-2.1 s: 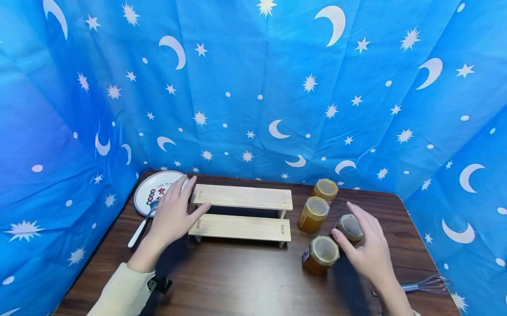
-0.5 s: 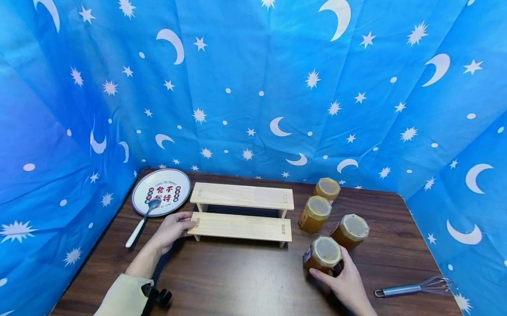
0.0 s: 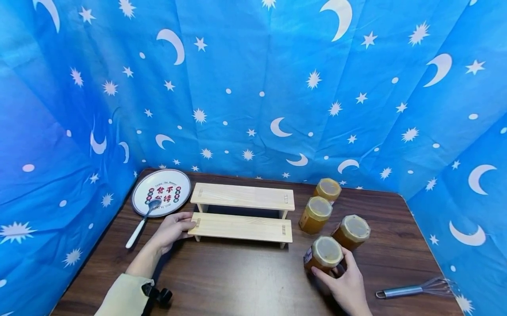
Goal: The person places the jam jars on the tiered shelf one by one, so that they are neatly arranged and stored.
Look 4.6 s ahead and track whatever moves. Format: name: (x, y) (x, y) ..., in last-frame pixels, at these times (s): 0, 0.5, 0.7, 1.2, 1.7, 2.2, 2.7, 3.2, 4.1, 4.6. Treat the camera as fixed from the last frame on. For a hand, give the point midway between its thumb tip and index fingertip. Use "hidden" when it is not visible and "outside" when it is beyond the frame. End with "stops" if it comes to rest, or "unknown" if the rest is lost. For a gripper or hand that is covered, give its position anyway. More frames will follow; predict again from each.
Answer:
large amber jam jar: (323, 255) (324, 248) (323, 243) (305, 225) (278, 203) (252, 188) (229, 181) (223, 180) stops
right hand: (326, 256) (327, 247) (326, 241) (308, 224) (282, 203) (255, 187) (231, 180) (224, 178) (229, 178) (252, 187)

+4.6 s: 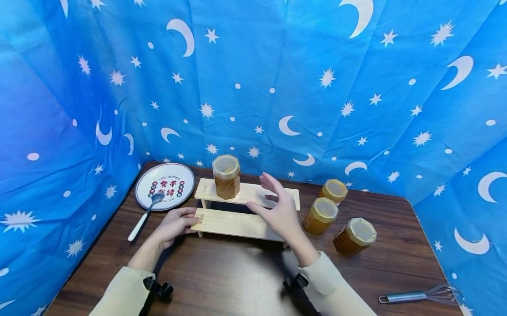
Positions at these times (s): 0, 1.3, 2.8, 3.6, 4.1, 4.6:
large dark amber jam jar: (355, 236) (355, 236) (355, 237) (357, 236) (365, 227) (361, 214)
right hand: (259, 186) (368, 221) (358, 235) (359, 235) (367, 224) (364, 210)

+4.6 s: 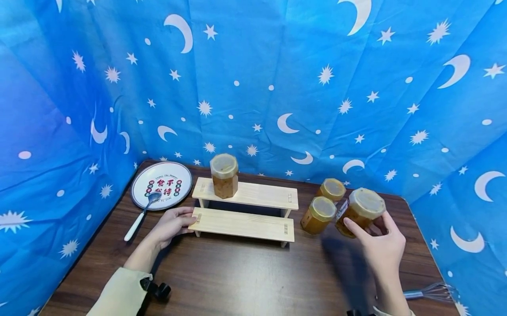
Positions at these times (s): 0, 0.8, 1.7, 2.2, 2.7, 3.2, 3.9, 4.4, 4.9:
large dark amber jam jar: (360, 212) (317, 188) (275, 180) stops
right hand: (362, 209) (319, 186) (278, 179) (277, 179) (281, 182) (305, 188) (325, 206) (324, 210) (321, 212)

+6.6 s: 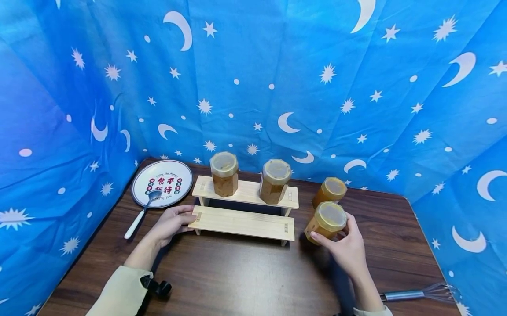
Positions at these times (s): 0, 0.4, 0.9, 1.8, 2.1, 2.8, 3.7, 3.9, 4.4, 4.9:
small yellow jam jar: (325, 223) (309, 223) (271, 222) (225, 212) (221, 211) stops
right hand: (327, 220) (310, 221) (271, 221) (225, 212) (222, 210) (221, 210) (247, 221) (259, 222) (300, 222) (332, 208)

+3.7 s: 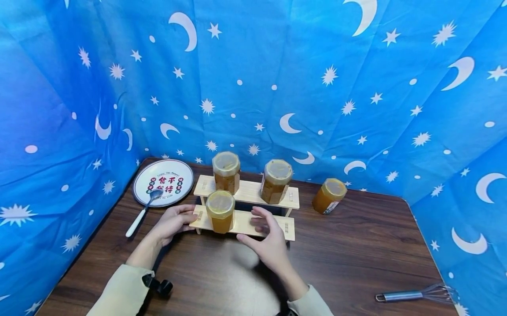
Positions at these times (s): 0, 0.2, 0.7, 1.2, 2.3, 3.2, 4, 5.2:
small orange jam jar: (330, 196) (330, 196) (330, 196) (330, 196) (330, 195) (329, 196) (325, 207) (295, 227)
right hand: (248, 220) (261, 222) (301, 221) (332, 208) (332, 194) (331, 195) (325, 205) (296, 224)

